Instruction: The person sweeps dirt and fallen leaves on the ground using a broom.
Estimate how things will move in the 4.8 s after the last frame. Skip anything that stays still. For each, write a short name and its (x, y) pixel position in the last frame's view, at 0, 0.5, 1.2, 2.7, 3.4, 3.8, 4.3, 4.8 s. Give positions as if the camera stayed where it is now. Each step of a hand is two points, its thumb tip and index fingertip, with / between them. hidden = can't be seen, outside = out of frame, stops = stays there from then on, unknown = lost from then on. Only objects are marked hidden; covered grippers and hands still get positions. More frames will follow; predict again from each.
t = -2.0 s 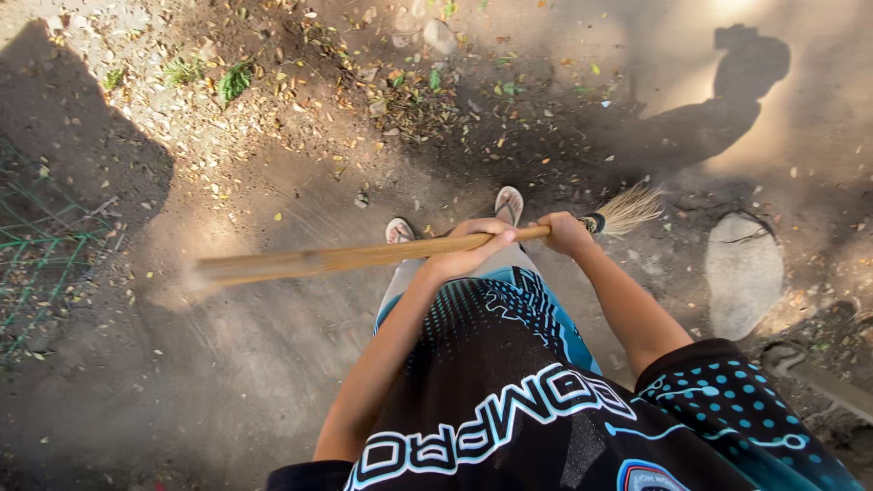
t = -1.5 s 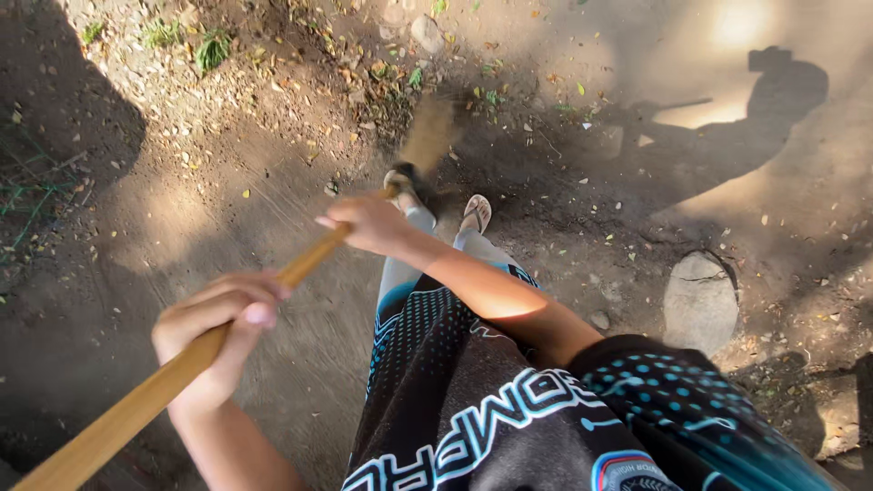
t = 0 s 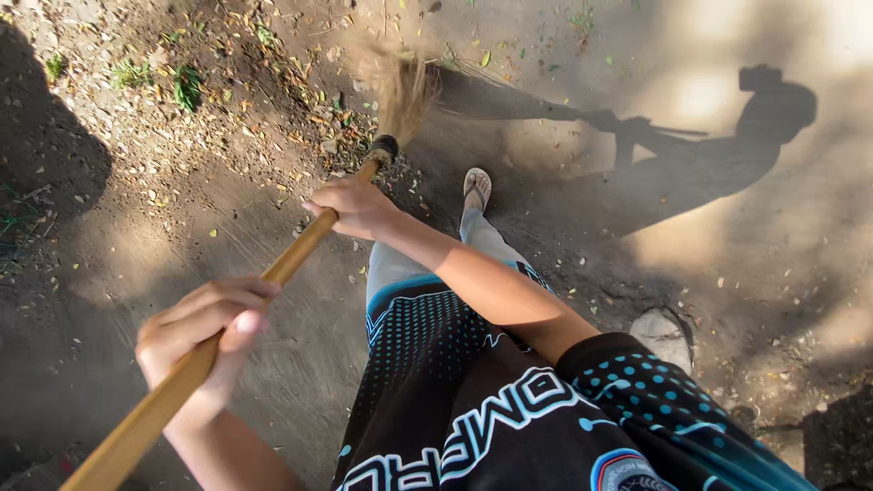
straw broom with long wooden handle: (297, 252) (397, 216) (424, 138) (178, 445) (144, 461) (128, 384) (40, 285) outside
left hand: (269, 302)/(267, 312) (509, 191)/(512, 193) (537, 107)/(534, 127) (110, 451)/(126, 443) (57, 471)/(81, 460) (28, 362)/(51, 370) outside/(9, 270) outside
right hand: (311, 214)/(333, 221) (516, 200)/(526, 206) (555, 151)/(556, 152) (238, 321)/(262, 313) (198, 330)/(222, 320) (181, 273)/(206, 265) (183, 232)/(201, 229) (105, 214)/(130, 210)

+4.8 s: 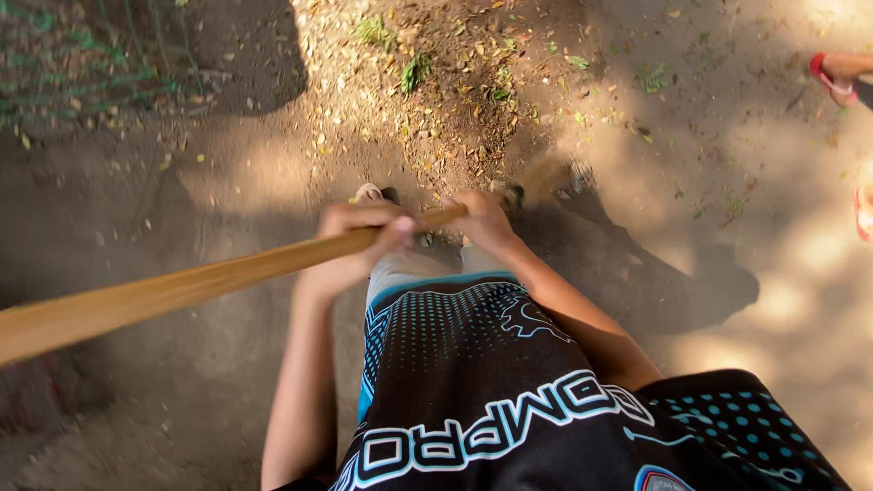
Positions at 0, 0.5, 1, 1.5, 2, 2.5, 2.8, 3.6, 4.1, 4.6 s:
straw broom with long wooden handle: (334, 247) (218, 157) (288, 182) (179, 243) (146, 148) (62, 82) (65, 82) (65, 120) outside outside
left hand: (409, 224)/(407, 239) (236, 120)/(247, 127) (346, 221)/(340, 236) (109, 273)/(106, 291) (178, 166)/(193, 171) (61, 70)/(76, 87) (32, 64)/(49, 73) (49, 163)/(58, 177) outside outside
right hand: (443, 213)/(460, 218) (337, 150)/(344, 163) (381, 264)/(382, 260) (243, 199)/(262, 213) (291, 203)/(297, 209) (234, 168)/(241, 166) (239, 155)/(239, 144) (209, 232)/(214, 231) outside/(1, 2) outside

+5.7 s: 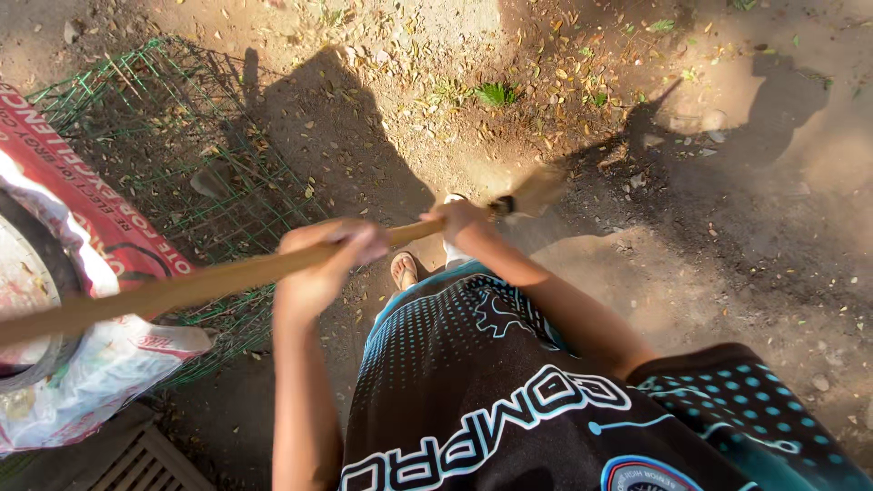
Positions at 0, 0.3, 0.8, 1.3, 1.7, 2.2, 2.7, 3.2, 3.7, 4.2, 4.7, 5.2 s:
straw broom with long wooden handle: (327, 252) (343, 227) (333, 224) (219, 181) (285, 248) (601, 303) (617, 256) (691, 343) (648, 390) (545, 436) outside outside
left hand: (369, 233)/(377, 238) (402, 193)/(408, 196) (382, 188)/(393, 195) (124, 181)/(160, 212) (165, 336)/(239, 340) (687, 363)/(726, 347) (635, 318)/(660, 298) (744, 412)/(763, 393) (690, 486)/(707, 465) outside outside outside
right hand: (438, 227)/(436, 226) (441, 188)/(442, 191) (447, 210)/(455, 205) (251, 138)/(274, 137) (317, 197)/(329, 175) (562, 281)/(549, 271) (523, 179)/(520, 178) (604, 306)/(595, 301) (549, 339)/(542, 329) (467, 334)/(465, 326) (423, 422)/(419, 407) (457, 456)/(454, 434)

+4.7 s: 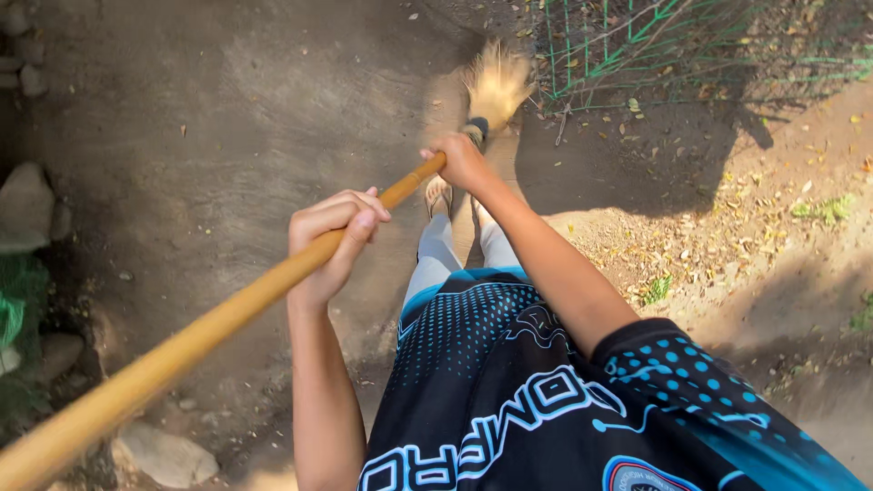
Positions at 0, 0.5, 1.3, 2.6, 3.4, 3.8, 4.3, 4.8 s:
straw broom with long wooden handle: (348, 229) (368, 234) (564, 268) (734, 191) outside (845, 223) outside outside
left hand: (375, 213)/(366, 241) (358, 305)/(339, 322) (634, 288)/(617, 310) (864, 267)/(824, 270) outside outside/(856, 331) outside outside
right hand: (420, 155)/(437, 160) (380, 188)/(401, 195) (586, 233)/(577, 228) (665, 308)/(666, 305) (734, 273)/(728, 272) (640, 252)/(636, 253) (833, 184)/(822, 183) outside

